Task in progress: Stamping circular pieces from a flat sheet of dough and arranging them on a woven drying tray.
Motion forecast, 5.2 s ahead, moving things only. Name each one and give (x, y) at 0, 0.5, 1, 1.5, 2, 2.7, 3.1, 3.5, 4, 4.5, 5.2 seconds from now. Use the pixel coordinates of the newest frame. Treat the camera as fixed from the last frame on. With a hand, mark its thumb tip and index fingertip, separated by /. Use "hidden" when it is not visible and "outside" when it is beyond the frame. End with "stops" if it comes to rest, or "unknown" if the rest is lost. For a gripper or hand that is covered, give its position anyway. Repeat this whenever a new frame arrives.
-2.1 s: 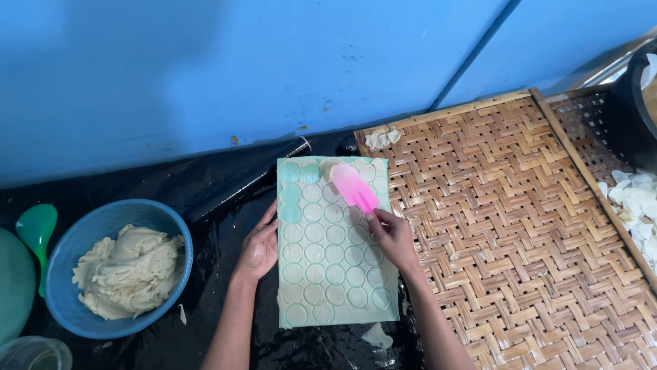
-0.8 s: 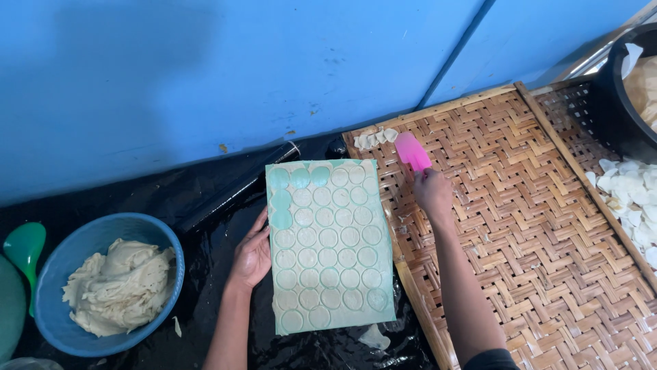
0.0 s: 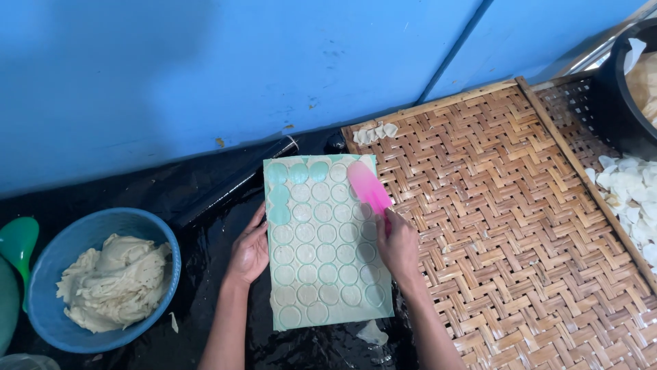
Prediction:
pink spatula: (370, 188) (367, 190) (364, 191) (371, 182) (417, 139) (422, 142) (414, 148) (386, 188) (381, 190) (378, 191) (399, 173)
round dough piece: (338, 173) (338, 173) (340, 173) (347, 165) (401, 123) stops
right hand: (379, 217)/(386, 211) (379, 219)/(381, 217) (376, 217)/(381, 210) (384, 213)/(379, 216) (420, 160)/(422, 165) (424, 161)/(431, 167) (420, 176)/(424, 177) (396, 217)/(400, 207) (391, 217)/(394, 216) (392, 220)/(391, 215) (411, 205)/(403, 206)

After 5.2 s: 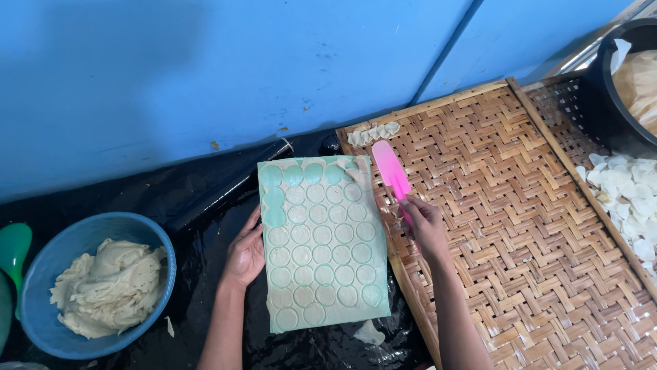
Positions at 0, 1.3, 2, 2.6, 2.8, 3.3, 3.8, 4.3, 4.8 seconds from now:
pink spatula: (392, 172) (381, 185) (355, 153) (376, 167) (355, 199) (346, 202) (347, 205) (342, 204) (341, 205)
right hand: (404, 203)/(396, 204) (384, 213)/(392, 217) (356, 177)/(366, 175) (380, 196)/(387, 199) (371, 225)/(375, 219) (360, 228)/(366, 229) (359, 231)/(365, 235) (355, 229)/(360, 229) (361, 231)/(353, 234)

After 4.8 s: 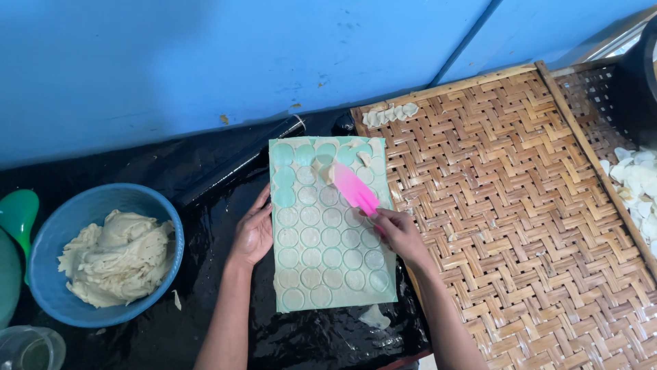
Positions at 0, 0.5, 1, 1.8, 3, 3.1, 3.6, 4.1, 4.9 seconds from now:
pink spatula: (354, 189) (411, 150) (437, 116) (447, 123) (342, 184) (342, 183) (340, 179) (342, 187) (325, 191)
round dough piece: (325, 173) (395, 129) (419, 99) stops
right hand: (373, 217)/(364, 219) (416, 179)/(411, 185) (438, 136)/(435, 146) (448, 156)/(459, 147) (359, 214)/(361, 206) (357, 213)/(360, 204) (356, 208)/(358, 200) (356, 216)/(359, 207) (343, 222)/(347, 214)

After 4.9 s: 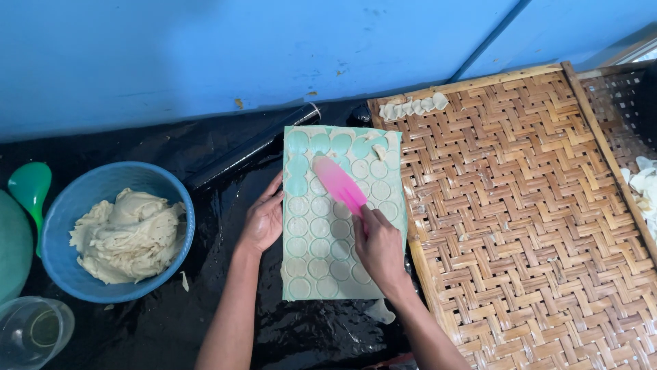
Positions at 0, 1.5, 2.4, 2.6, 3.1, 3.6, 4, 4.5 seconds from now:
pink spatula: (341, 185) (330, 185) (328, 183) (327, 181) (355, 186) (350, 184) (342, 186) (429, 145)
round dough piece: (321, 165) (321, 165) (321, 165) (321, 165) (321, 165) (320, 166) (317, 167) (412, 119)
right hand: (357, 217)/(361, 210) (344, 224)/(346, 206) (343, 225)/(342, 210) (342, 221)/(342, 208) (363, 222)/(366, 210) (362, 218)/(366, 206) (361, 218)/(362, 208) (434, 181)/(428, 181)

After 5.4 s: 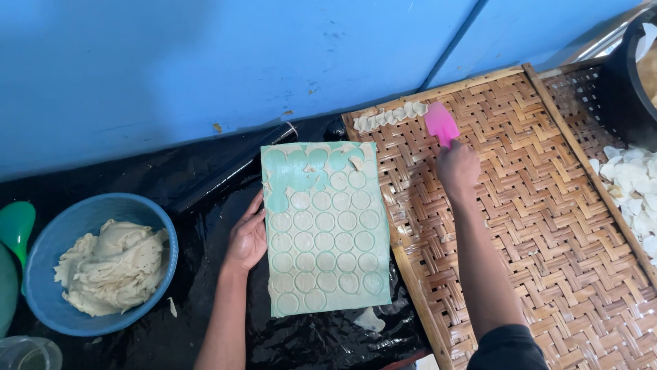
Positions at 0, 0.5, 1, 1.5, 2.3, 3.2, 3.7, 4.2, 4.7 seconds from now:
pink spatula: (442, 124) (375, 167) (333, 211) (333, 214) (330, 210) (331, 209) (324, 215) (423, 150) (443, 114)
round dough piece: (300, 199) (300, 199) (300, 199) (300, 199) (300, 199) (300, 199) (294, 202) (406, 131) (424, 99)
right hand: (445, 147)/(450, 150) (390, 198)/(393, 191) (351, 240)/(355, 229) (351, 245)/(354, 234) (347, 240)/(352, 228) (348, 238)/(352, 228) (347, 242)/(349, 233) (430, 179)/(433, 174) (446, 134)/(447, 137)

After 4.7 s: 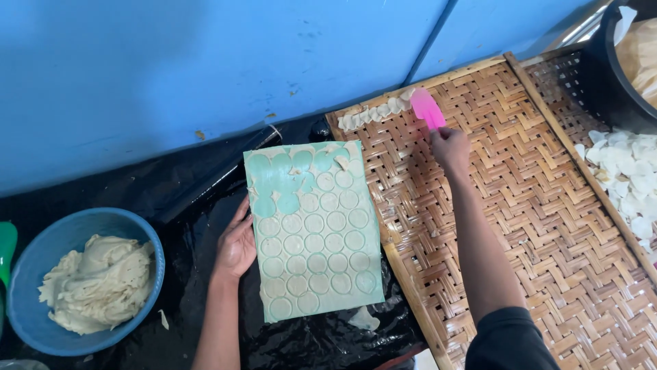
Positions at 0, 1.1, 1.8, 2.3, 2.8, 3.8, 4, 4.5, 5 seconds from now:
pink spatula: (428, 110) (310, 218) (298, 228) (296, 230) (297, 231) (380, 164) (431, 128) (438, 110) (447, 107)
round dough piece: (269, 226) (269, 226) (269, 226) (269, 226) (269, 226) (361, 145) (414, 108) (419, 92) (415, 95)
right hand: (432, 130)/(434, 132) (334, 245)/(337, 231) (321, 254)/(324, 240) (319, 256)/(322, 243) (319, 258)/(321, 245) (392, 195)/(393, 188) (434, 154)/(438, 152) (440, 129)/(444, 129) (450, 133)/(456, 130)

